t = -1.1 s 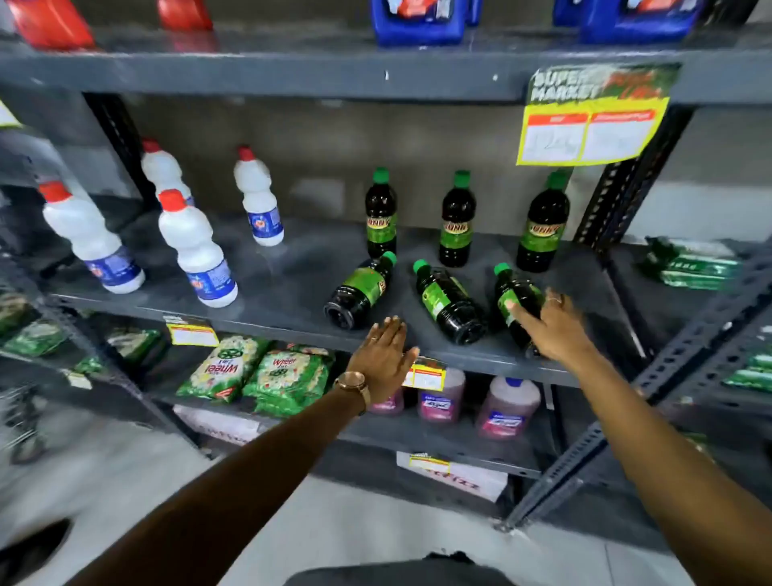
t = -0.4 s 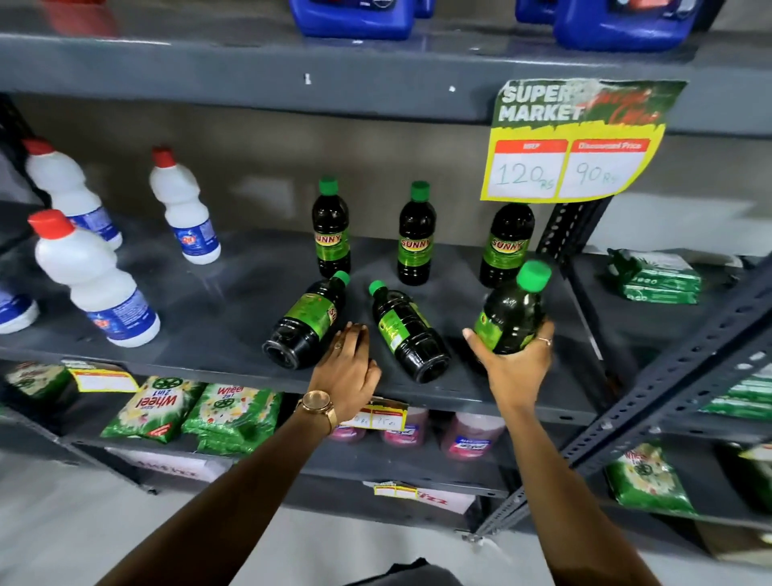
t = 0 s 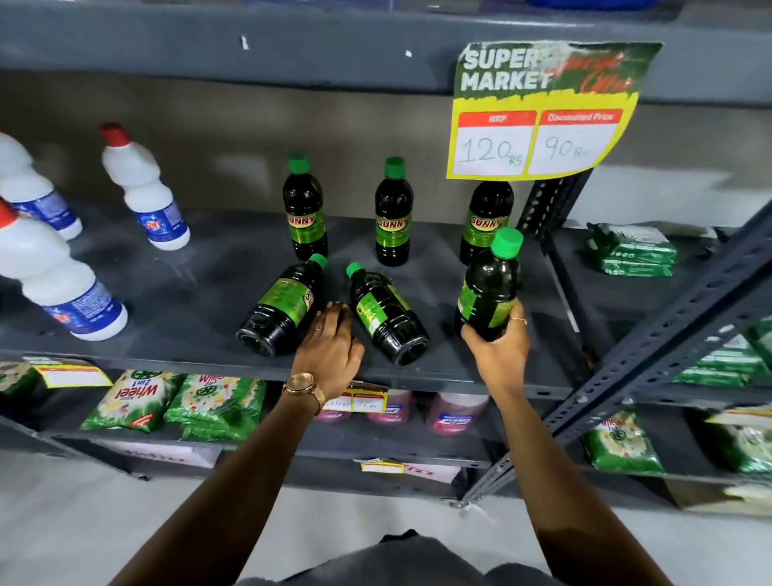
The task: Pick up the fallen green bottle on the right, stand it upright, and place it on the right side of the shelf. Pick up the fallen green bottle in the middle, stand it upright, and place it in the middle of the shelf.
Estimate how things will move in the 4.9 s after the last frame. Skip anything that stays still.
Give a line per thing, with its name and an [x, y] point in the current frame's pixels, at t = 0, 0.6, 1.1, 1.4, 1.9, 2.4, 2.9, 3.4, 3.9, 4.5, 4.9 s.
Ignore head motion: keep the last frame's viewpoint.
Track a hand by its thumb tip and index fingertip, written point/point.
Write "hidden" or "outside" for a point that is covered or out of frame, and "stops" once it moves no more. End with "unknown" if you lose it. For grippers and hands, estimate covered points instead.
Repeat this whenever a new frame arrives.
dark bottle with green cap and label: [489, 290] [494, 279] [493, 282] [501, 324] [504, 332] stops
dark bottle with green cap and label: [386, 314] [386, 314] [386, 314] [386, 314] [386, 314] [381, 305] [398, 275] [399, 283] [398, 280] [396, 322] [393, 322]
left hand: [354, 339]/[343, 307] [355, 341]/[343, 306] [353, 342]/[342, 307] [355, 343]/[342, 309] [357, 341]/[343, 310] [242, 313]/[233, 280] [237, 311]/[233, 292] stops
right hand: [457, 322]/[502, 292] [451, 316]/[508, 286] [460, 322]/[505, 296] [463, 358]/[508, 337] [464, 367]/[526, 336] [353, 314]/[407, 296] [358, 287]/[405, 283] [355, 301]/[426, 284] [348, 307]/[416, 292] [358, 354]/[407, 338] [357, 355]/[430, 339]

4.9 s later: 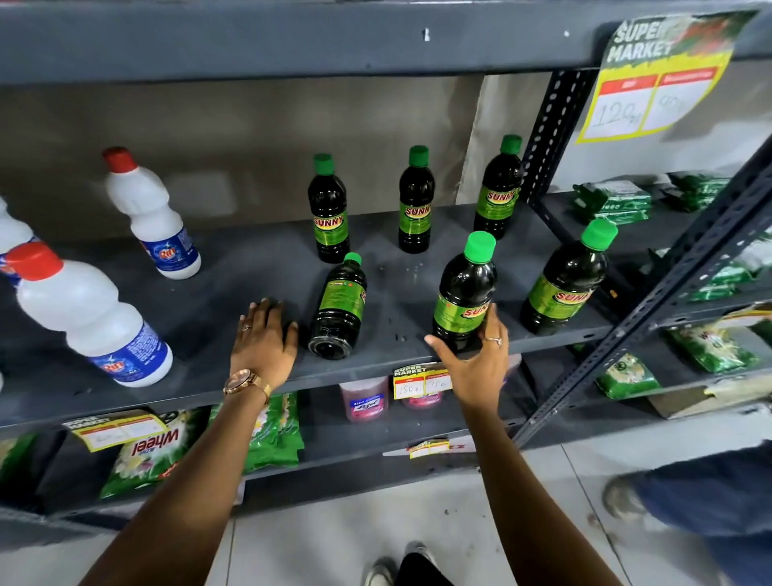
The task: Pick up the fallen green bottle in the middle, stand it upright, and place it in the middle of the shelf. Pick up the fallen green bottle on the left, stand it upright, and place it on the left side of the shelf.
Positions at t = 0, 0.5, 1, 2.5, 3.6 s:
dark bottle with green cap and label: [339, 307] [339, 306] [353, 267] [347, 311] [329, 326]
left hand: [290, 324]/[280, 304] [291, 328]/[278, 308] [292, 324]/[280, 302] [316, 360]/[301, 322] [480, 372]/[427, 316]
right hand: [431, 336]/[488, 308] [311, 299]/[362, 308] [319, 294]/[367, 271] [333, 373]/[355, 322] [527, 357]/[575, 310]

